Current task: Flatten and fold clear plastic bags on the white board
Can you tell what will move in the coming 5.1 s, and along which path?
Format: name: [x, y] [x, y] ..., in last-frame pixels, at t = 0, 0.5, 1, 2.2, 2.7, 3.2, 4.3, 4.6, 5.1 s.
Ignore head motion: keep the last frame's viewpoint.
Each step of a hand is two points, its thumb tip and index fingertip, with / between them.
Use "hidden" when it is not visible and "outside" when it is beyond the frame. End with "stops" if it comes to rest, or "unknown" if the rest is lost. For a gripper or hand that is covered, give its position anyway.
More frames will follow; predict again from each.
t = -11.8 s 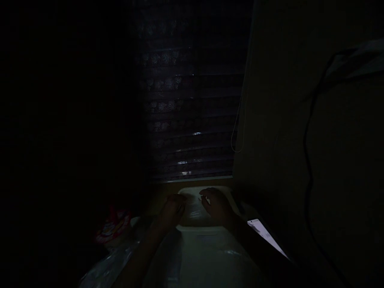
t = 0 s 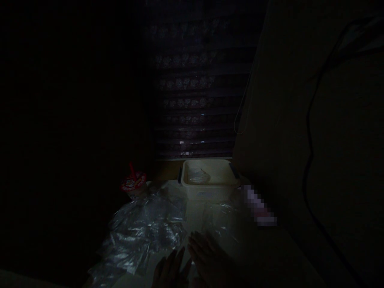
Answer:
right hand: [196, 277]/[185, 249] [215, 242]/[208, 223] [236, 233]/[234, 223] [219, 262]/[215, 252] [233, 241]/[230, 230] [228, 243]/[223, 222] [235, 257]/[230, 243] [234, 258]/[229, 242] [241, 256]/[231, 241]

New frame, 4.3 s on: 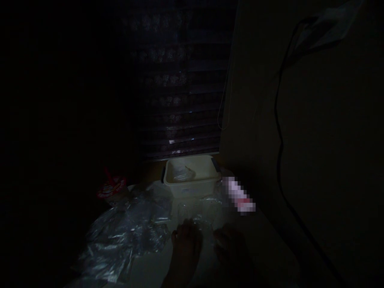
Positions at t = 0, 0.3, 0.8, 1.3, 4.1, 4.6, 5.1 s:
clear plastic bag: [203, 234] [202, 235] [202, 236] [203, 236] [203, 240] [201, 242] [200, 244]
left hand: [195, 235]/[197, 227] [200, 238]/[203, 223] [206, 247]/[209, 230] [205, 247]/[208, 226] [190, 287]/[192, 270] unknown
right hand: [219, 247]/[214, 235] [218, 248]/[213, 234] [224, 245]/[215, 232] [222, 249]/[213, 232] [229, 283]/[222, 268] unknown

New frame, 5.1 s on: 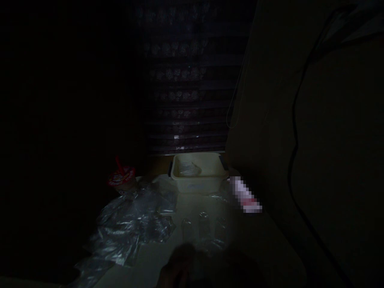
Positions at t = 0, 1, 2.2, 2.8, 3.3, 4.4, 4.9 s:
clear plastic bag: [204, 238] [203, 245] [201, 240] [202, 238] [203, 237] [206, 238] [204, 229]
left hand: [190, 267]/[196, 256] [183, 241]/[183, 223] [200, 249]/[201, 230] [199, 248]/[197, 227] [198, 248]/[196, 227] [206, 259]/[217, 249] [190, 224]/[191, 228]
right hand: [230, 262]/[225, 251] [225, 246]/[221, 235] [203, 247]/[200, 226] [214, 242]/[214, 222] [214, 243]/[214, 223] unknown

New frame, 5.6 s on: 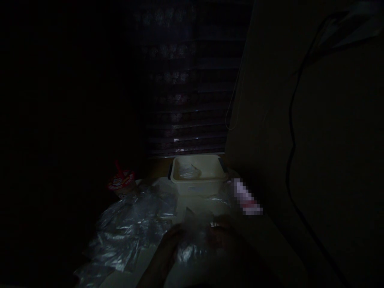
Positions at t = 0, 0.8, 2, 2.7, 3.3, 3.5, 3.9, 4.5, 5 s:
left hand: [184, 232]/[184, 227] [183, 233]/[184, 227] [188, 240]/[194, 222] [187, 244]/[192, 226] [186, 245]/[192, 226] [189, 247]/[194, 228] [186, 248]/[192, 227] stops
right hand: [209, 227]/[208, 230] [211, 228]/[211, 233] [207, 230]/[202, 214] [225, 240]/[216, 231] [214, 239]/[211, 219] [185, 248]/[185, 224] [194, 248]/[195, 227] [205, 242]/[208, 224] [215, 234]/[217, 223]

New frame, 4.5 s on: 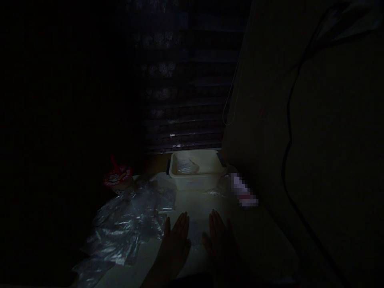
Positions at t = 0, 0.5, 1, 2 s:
clear plastic bag: [197, 234] [198, 234] [198, 236] [196, 208]
left hand: [184, 239]/[191, 220] [184, 239]/[191, 219] [184, 234]/[188, 216] [194, 207]/[195, 208]
right hand: [204, 234]/[207, 217] [214, 226]/[215, 216] [207, 225]/[206, 226] unknown

